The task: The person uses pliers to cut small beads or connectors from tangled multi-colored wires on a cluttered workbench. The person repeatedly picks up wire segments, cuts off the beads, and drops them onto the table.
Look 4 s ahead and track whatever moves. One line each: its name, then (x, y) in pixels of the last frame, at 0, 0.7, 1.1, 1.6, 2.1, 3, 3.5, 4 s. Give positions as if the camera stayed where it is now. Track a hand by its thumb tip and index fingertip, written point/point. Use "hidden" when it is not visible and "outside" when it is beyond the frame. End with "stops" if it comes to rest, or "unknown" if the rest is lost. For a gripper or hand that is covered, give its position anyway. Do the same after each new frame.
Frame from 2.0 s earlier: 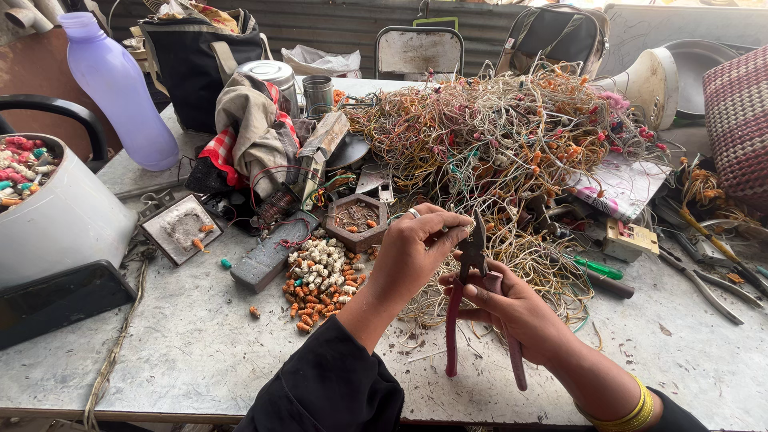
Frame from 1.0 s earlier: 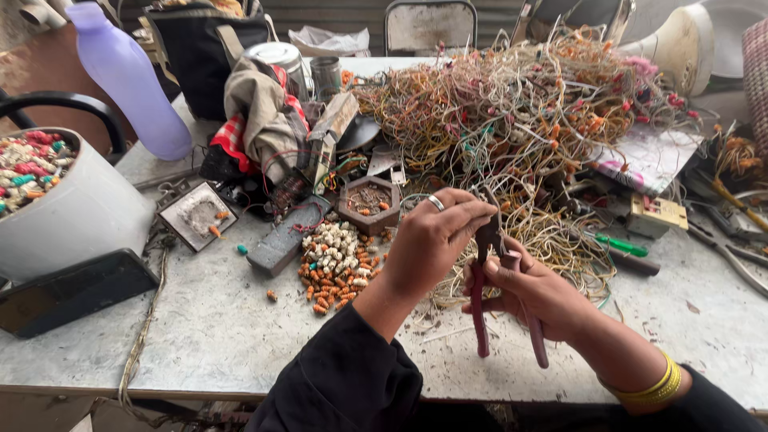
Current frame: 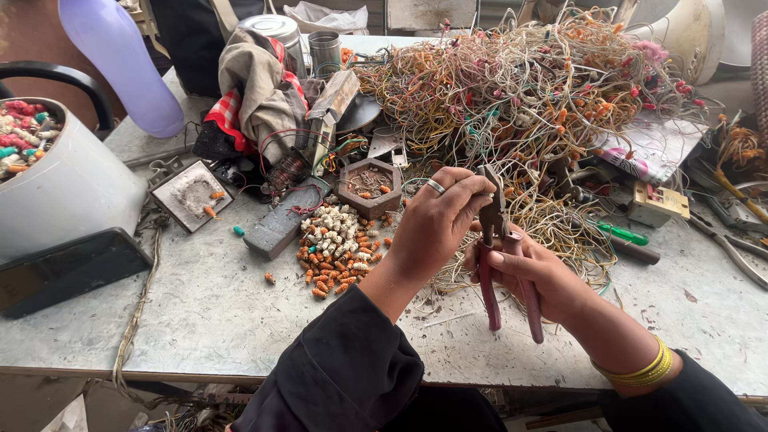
red-handled pliers: (497, 240) (491, 234) (495, 237) (488, 239) (488, 235) (489, 235) (495, 228) (527, 231)
right hand: (495, 256)/(479, 231) (481, 254)/(468, 252) (482, 258)/(478, 265) (491, 290)/(485, 242) (494, 290)/(486, 240) (471, 273)/(469, 262) (478, 254)/(474, 249) (500, 248)/(496, 242)

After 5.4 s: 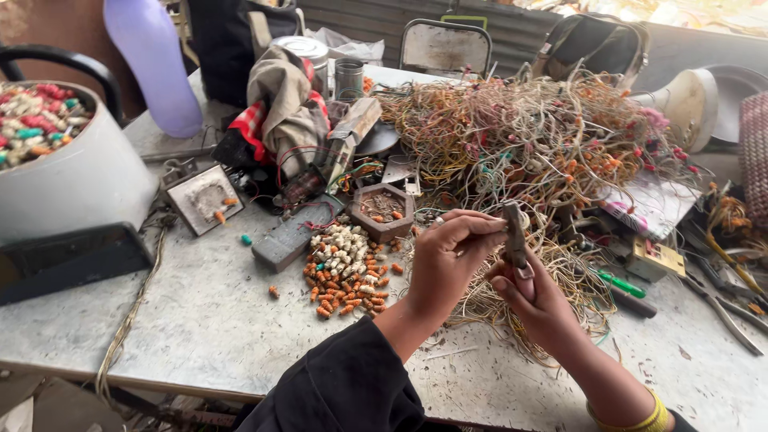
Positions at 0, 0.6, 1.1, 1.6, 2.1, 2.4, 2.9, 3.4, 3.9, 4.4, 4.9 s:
red-handled pliers: (521, 263) (523, 265) (508, 258) (510, 260) (518, 253) (533, 272) (514, 262) (513, 261) (513, 259) (515, 259) (503, 254)
small white bead connector: (505, 227) (508, 230) (492, 221) (493, 219) (504, 215) (517, 239) (494, 221) (489, 222) (497, 229) (496, 228) (489, 221)
left hand: (502, 235)/(500, 227) (504, 233)/(503, 223) (489, 227)/(485, 218) (490, 227)/(485, 217) (499, 225)/(496, 215) (512, 247)/(511, 231) (489, 229)/(489, 217) (485, 228)/(484, 215) (499, 237)/(489, 220) (496, 239)/(491, 224) (485, 231)/(483, 220)
right hand: (496, 282)/(499, 253) (501, 275)/(512, 249) (493, 281)/(504, 269) (496, 286)/(505, 271) (494, 272)/(491, 256) (503, 282)/(512, 253) (494, 284)/(498, 261) (500, 285)/(502, 263) (497, 282)/(499, 260) (495, 281)/(501, 263) (494, 287)/(503, 247)

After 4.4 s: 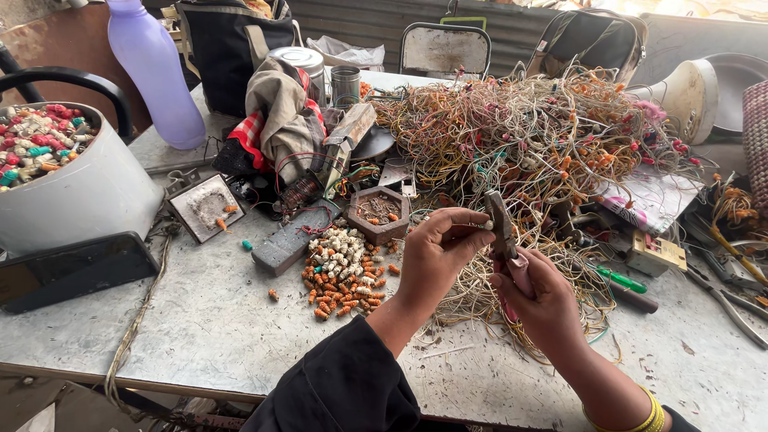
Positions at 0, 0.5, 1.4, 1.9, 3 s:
red-handled pliers: (510, 257) (501, 252) (509, 264) (492, 269) (485, 258)
small white bead connector: (488, 226) (482, 220) (465, 202) (429, 190) hidden
left hand: (489, 237)/(484, 222) (479, 230)/(477, 219) (461, 210)/(469, 199) (427, 195)/(430, 187) (326, 330)/(328, 326)
right hand: (491, 279)/(497, 261) (492, 285)/(501, 245) (491, 282)/(480, 283) (503, 282)/(482, 281) (495, 270)/(486, 270)

